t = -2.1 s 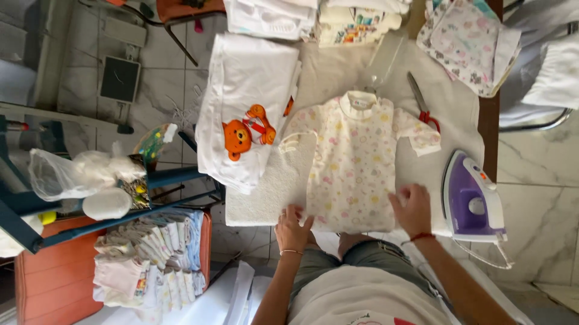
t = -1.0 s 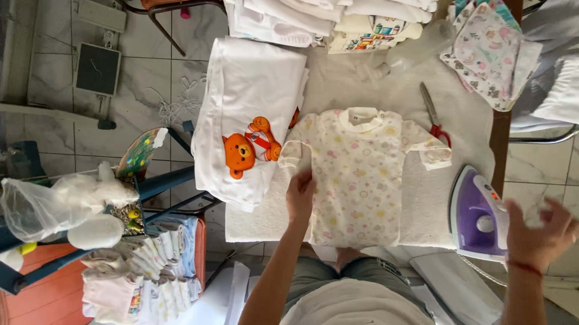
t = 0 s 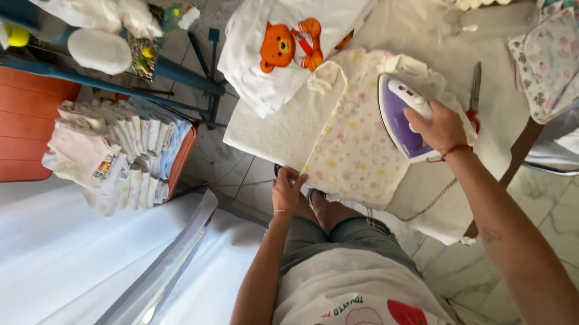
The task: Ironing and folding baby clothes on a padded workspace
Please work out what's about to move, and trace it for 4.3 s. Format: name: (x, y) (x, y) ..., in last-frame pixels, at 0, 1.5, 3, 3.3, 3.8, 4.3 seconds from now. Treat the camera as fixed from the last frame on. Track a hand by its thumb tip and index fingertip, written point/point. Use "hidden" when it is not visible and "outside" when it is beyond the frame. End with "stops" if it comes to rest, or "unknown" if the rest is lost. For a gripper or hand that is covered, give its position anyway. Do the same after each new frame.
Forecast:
cream patterned baby romper: (360, 135) (378, 128) (366, 135) stops
purple and white iron: (407, 117) (345, 154) (416, 114) (398, 150) (392, 170) (392, 125)
left hand: (306, 178)/(294, 180) (301, 179)/(295, 178) (315, 112)/(316, 110) (316, 111)/(316, 109) (313, 113)/(314, 110) (297, 134)/(298, 123)
right hand: (396, 122)/(419, 123) (342, 145)/(347, 162) (432, 94)/(423, 117) (419, 128)/(411, 149) (405, 154)/(406, 173) (395, 125)/(408, 137)

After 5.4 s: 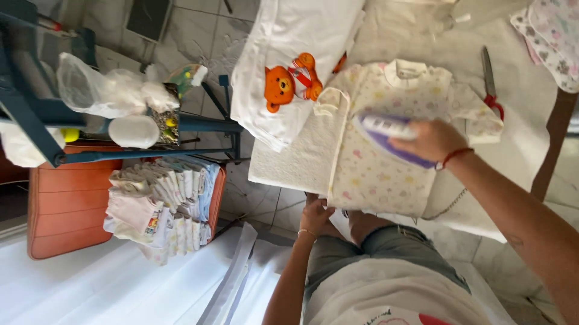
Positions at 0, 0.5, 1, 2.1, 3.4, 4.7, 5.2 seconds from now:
cream patterned baby romper: (385, 153) (388, 133) (389, 131) (389, 131) (388, 126) (403, 132) (403, 132)
purple and white iron: (394, 137) (378, 177) (407, 162) (407, 171) (407, 171) (502, 113) (467, 107)
red-handled scissors: (490, 88) (490, 88) (490, 88) (487, 84) (526, 58) stops
left hand: (333, 210)/(325, 205) (326, 214)/(316, 209) (336, 153)/(331, 147) (345, 155)/(345, 149) (345, 154)/(343, 150) (351, 150)/(346, 148) (351, 148)/(346, 147)
right hand: (385, 147)/(407, 141) (379, 189)/(398, 182) (427, 149)/(415, 168) (481, 104)/(496, 95) (526, 118)/(551, 109) (519, 96)/(521, 80) (483, 85)/(494, 74)

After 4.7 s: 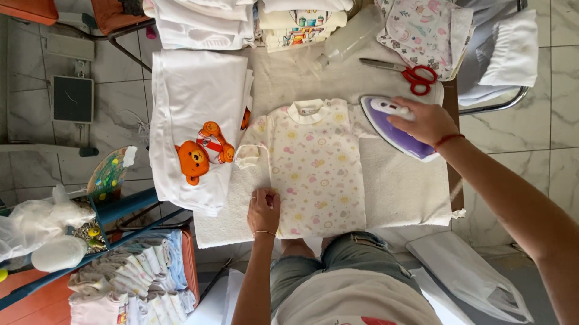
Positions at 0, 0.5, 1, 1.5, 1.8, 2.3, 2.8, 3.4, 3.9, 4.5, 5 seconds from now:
cream patterned baby romper: (316, 169) (316, 169) (316, 169) (314, 167) (351, 194) (345, 203) (320, 208) (328, 213) (328, 213) (345, 202) (353, 250)
purple and white iron: (398, 125) (371, 124) (368, 124) (421, 188) (433, 180) (425, 143) (339, 192) (310, 170) (304, 164) (410, 132) (421, 136)
left hand: (277, 197)/(272, 196) (277, 195)/(272, 196) (344, 191)/(346, 182) (359, 156)/(343, 149) (402, 231)/(395, 225) (298, 156)/(284, 155) (272, 169)/(257, 168) (249, 196)/(241, 198) (250, 195)/(242, 196) (331, 201)/(319, 207) (338, 273)/(349, 267)
right hand: (389, 122)/(390, 105) (361, 117)/(371, 101) (367, 111)/(378, 100) (427, 179)/(439, 172) (435, 168)/(446, 161) (416, 147)/(428, 122) (321, 191)/(325, 171) (299, 178)/(297, 155) (289, 167)/(290, 145) (397, 127)/(402, 107) (377, 249)/(357, 239)

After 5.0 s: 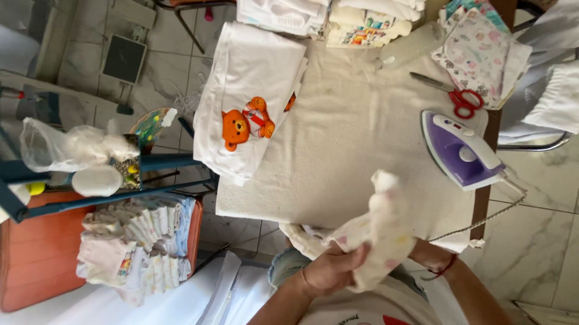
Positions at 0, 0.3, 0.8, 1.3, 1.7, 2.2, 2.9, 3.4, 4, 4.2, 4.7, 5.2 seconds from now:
cream patterned baby romper: (380, 235) (396, 182) (294, 123) (298, 143) (300, 143) (308, 147) (304, 145) (300, 152) (294, 146) (290, 141) (294, 145) (294, 144)
purple and white iron: (460, 150) (460, 150) (460, 150) (460, 150) (460, 150) (460, 150) (460, 150) (460, 150) (400, 208) (358, 200) (374, 216) (379, 223)
left hand: (365, 249)/(376, 247) (345, 231)/(377, 190) (251, 144)/(251, 154) (257, 162)/(254, 174) (335, 179)/(335, 177) (349, 184)/(350, 162) (360, 193)/(347, 164) (403, 231)/(415, 217) (299, 202)/(295, 198) (287, 177)/(278, 182) (278, 175)/(274, 187) (277, 176)/(274, 187)
right hand: (397, 247)/(376, 236) (428, 242)/(420, 179) (381, 196)/(388, 192) (410, 204)/(421, 207) (403, 207)/(414, 207) (427, 211)/(449, 195) (422, 212)/(451, 194) (464, 193)/(473, 191) (405, 216)/(408, 193) (355, 210)/(356, 189) (371, 226)/(374, 200) (374, 232)/(376, 206)

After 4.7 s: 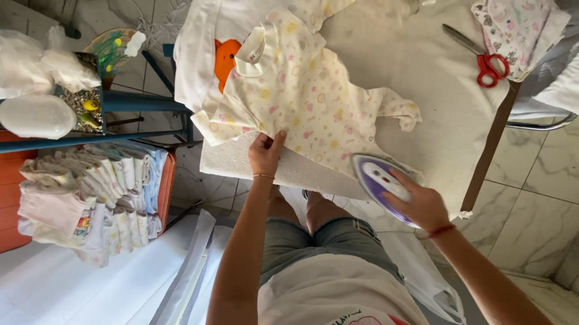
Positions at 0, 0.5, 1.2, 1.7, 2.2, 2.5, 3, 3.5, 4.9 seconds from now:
cream patterned baby romper: (306, 97) (306, 96) (305, 89) (301, 84) (313, 95) (313, 129) (303, 147) (293, 151) (304, 152)
purple and white iron: (386, 187) (393, 194) (361, 176) (320, 146) (438, 224) (478, 167) (476, 120) stops
left hand: (282, 132)/(277, 145) (282, 133)/(276, 145) (271, 131)/(268, 137) (270, 127)/(266, 139) (279, 122)/(273, 138) (265, 160)/(266, 166) (308, 166)/(306, 160) (343, 161)/(337, 118) (378, 170)/(384, 131)
right hand: (384, 197)/(390, 169) (388, 204)/(393, 176) (350, 183)/(358, 158) (311, 151)/(321, 126) (440, 225)/(450, 204) (489, 163)/(503, 145) (449, 115)/(452, 109) (421, 128)/(427, 130) (417, 151)/(448, 124)

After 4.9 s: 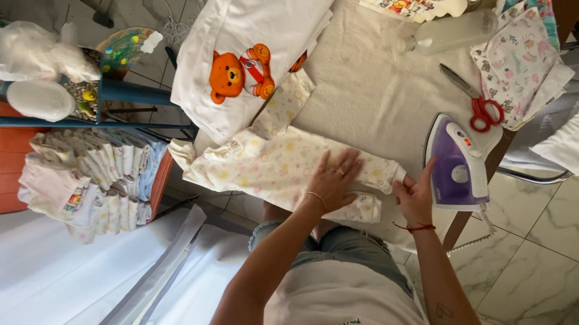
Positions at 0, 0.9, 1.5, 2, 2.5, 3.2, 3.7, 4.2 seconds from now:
cream patterned baby romper: (285, 167) (279, 170) (279, 172) (282, 165) (282, 168) (268, 170) (281, 177) (417, 90)
purple and white iron: (457, 164) (358, 161) (339, 163) (338, 158) (324, 155) (430, 139) (462, 161) (462, 161)
left hand: (356, 197)/(364, 160) (364, 225)/(361, 217) (278, 111)/(279, 114) (279, 110)/(282, 112) (282, 110)/(288, 113) (250, 139)/(229, 112) (241, 157)/(242, 136) (212, 143)/(214, 137)
right hand: (399, 184)/(433, 163) (361, 169)/(349, 147) (343, 171)/(333, 147) (349, 173)/(337, 147) (333, 167)/(325, 141) (435, 133)/(446, 112) (367, 181)/(377, 182) outside

